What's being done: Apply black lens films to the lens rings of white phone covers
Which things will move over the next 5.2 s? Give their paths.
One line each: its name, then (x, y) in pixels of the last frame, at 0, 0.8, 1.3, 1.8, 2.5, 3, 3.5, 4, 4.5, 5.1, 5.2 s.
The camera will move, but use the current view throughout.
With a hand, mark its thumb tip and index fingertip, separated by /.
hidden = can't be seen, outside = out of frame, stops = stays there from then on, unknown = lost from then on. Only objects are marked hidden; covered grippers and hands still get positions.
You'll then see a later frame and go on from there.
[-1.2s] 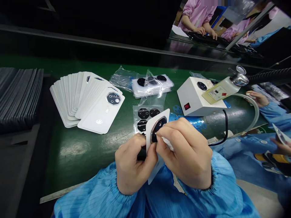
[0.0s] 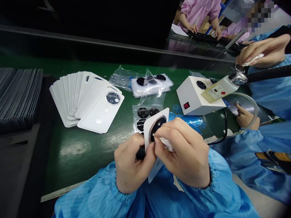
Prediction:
white phone cover with black lens ring: (155, 147) (164, 163) (163, 162) (159, 156) (161, 159) (163, 164) (160, 161) (158, 153) (156, 151) stops
small white cleaning wipe: (166, 144) (199, 163) (194, 163) (173, 155) (185, 155) (195, 161) (185, 159) (176, 155) (172, 154) stops
left hand: (152, 142)/(152, 149) (148, 150)/(147, 155) (149, 149)/(148, 154) (153, 150)/(155, 154) (151, 149)/(151, 153) (148, 152)/(147, 157) (145, 147)/(145, 153) (149, 151)/(151, 154) (148, 150)/(153, 152) (146, 150)/(149, 155) (147, 150)/(150, 155)
right hand: (159, 136)/(155, 141) (180, 149)/(184, 155) (176, 150)/(175, 156) (162, 143)/(157, 148) (172, 142)/(171, 146) (176, 149)/(175, 149) (171, 146)/(167, 152) (167, 142)/(162, 150) (167, 141)/(159, 149) (164, 142)/(158, 147) (163, 142)/(157, 148)

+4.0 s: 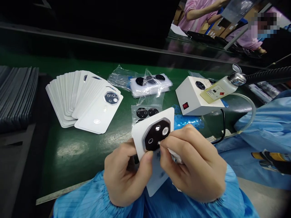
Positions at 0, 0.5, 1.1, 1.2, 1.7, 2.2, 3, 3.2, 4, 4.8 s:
white phone cover with black lens ring: (157, 154) (155, 152) (153, 153) (153, 154) (158, 165) (158, 165) (156, 159) (154, 157) (160, 171) (162, 164)
small white cleaning wipe: (175, 156) (171, 155) (170, 155) (169, 155) (193, 163) (192, 162) (159, 145) (156, 143) (205, 169) (185, 172)
left hand: (148, 152)/(150, 156) (147, 151)/(151, 154) (145, 151)/(148, 156) (146, 152)/(149, 156) (140, 149)/(139, 153) (141, 149)/(140, 154) (149, 148)/(148, 155) (146, 147)/(146, 153) (142, 153)/(142, 158) (152, 163)/(154, 168)
right hand: (166, 143)/(161, 151) (166, 142)/(158, 150) (163, 143)/(157, 148) (162, 143)/(156, 150) (175, 153)/(175, 159) (174, 152)/(175, 155) (161, 148)/(158, 149) (159, 144)/(155, 148) (186, 155)/(189, 167) (172, 154)/(168, 164)

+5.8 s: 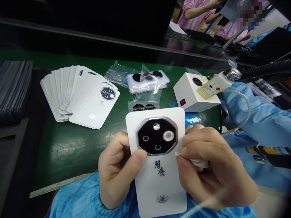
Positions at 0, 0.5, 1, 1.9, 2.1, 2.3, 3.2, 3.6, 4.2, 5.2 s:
white phone cover with black lens ring: (159, 165) (158, 161) (160, 159) (162, 166) (162, 166) (162, 166) (163, 169) (162, 167) (161, 161) (165, 172)
small white cleaning wipe: (198, 163) (185, 162) (162, 146) (201, 165) (201, 166) (201, 166) (200, 167) (196, 163) (179, 162) (215, 176)
left hand: (142, 147)/(143, 151) (144, 145)/(144, 152) (149, 151)/(150, 157) (146, 148)/(145, 155) (146, 148)/(145, 156) (147, 149)/(146, 156) (148, 147)/(146, 151) (148, 150)/(148, 153) (150, 152)/(150, 158) (148, 154)/(150, 159)
right hand: (178, 153)/(182, 159) (172, 147)/(168, 155) (165, 149)/(161, 150) (181, 152)/(183, 161) (183, 153)/(184, 159) (181, 155)/(182, 162) (180, 154)/(181, 160) (179, 151)/(179, 158) (168, 147)/(163, 151) (191, 159)/(195, 172)

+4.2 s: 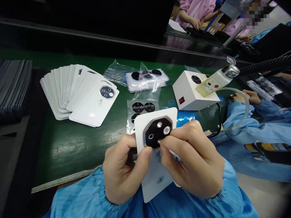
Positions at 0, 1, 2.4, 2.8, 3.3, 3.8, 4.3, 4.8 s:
white phone cover with black lens ring: (157, 156) (161, 165) (156, 161) (159, 167) (159, 168) (158, 162) (157, 161) (161, 166)
small white cleaning wipe: (175, 156) (207, 167) (187, 160) (217, 181) (210, 176) (178, 159) (178, 158) (208, 181)
left hand: (147, 147)/(147, 153) (145, 149)/(146, 154) (145, 149)/(145, 155) (140, 150)/(140, 156) (142, 152)/(142, 155) (148, 153)/(146, 158) (150, 156)/(149, 160) (146, 154)/(143, 152)
right hand: (164, 143)/(159, 146) (186, 153)/(188, 163) (170, 145)/(166, 153) (187, 160)/(198, 184) (185, 157)/(189, 167) (163, 146)/(160, 151) (164, 143)/(162, 151) (180, 161)/(184, 172)

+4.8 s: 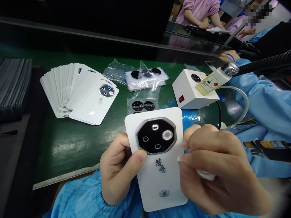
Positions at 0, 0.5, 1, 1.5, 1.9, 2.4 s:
white phone cover with black lens ring: (159, 162) (159, 163) (158, 163) (101, 155) (118, 153) (140, 169)
small white cleaning wipe: (205, 174) (205, 174) (202, 172) (163, 131) (165, 135) hidden
black lens film: hidden hidden hidden (152, 129) (152, 129) (158, 127)
left hand: (144, 150)/(141, 148) (145, 150)/(143, 154) (145, 155)/(144, 159) (90, 137)/(91, 130) (100, 134)/(118, 125) (120, 133)/(132, 119)
right hand: (178, 156)/(182, 166) (184, 152)/(191, 170) (180, 154)/(183, 170) (159, 129)/(160, 131) (162, 134)/(162, 136) (154, 133)/(154, 127)

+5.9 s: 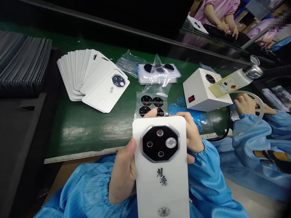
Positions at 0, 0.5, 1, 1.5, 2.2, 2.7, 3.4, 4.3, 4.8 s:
white phone cover with black lens ring: (161, 174) (159, 159) (156, 157) (155, 158) (156, 160) (156, 161) (154, 161) (166, 167) (177, 174)
black lens film: hidden (181, 143) (165, 137) (158, 138) (160, 139) (161, 140) (159, 143) (168, 142) (182, 143)
left hand: (140, 133)/(156, 111) (143, 122)/(143, 109) (142, 125)/(164, 126) (152, 137)/(159, 124) (152, 136)/(159, 122) (153, 136)/(160, 122) (149, 136)/(157, 126) (158, 143)/(170, 123) (168, 141)/(180, 119)
right hand: (170, 129)/(169, 117) (180, 157)/(194, 123) (165, 148)/(172, 124) (160, 147)/(162, 130) (161, 150)/(164, 129) (164, 150)/(164, 132) (164, 154)/(160, 140) (173, 158)/(175, 131) (186, 158)/(194, 127)

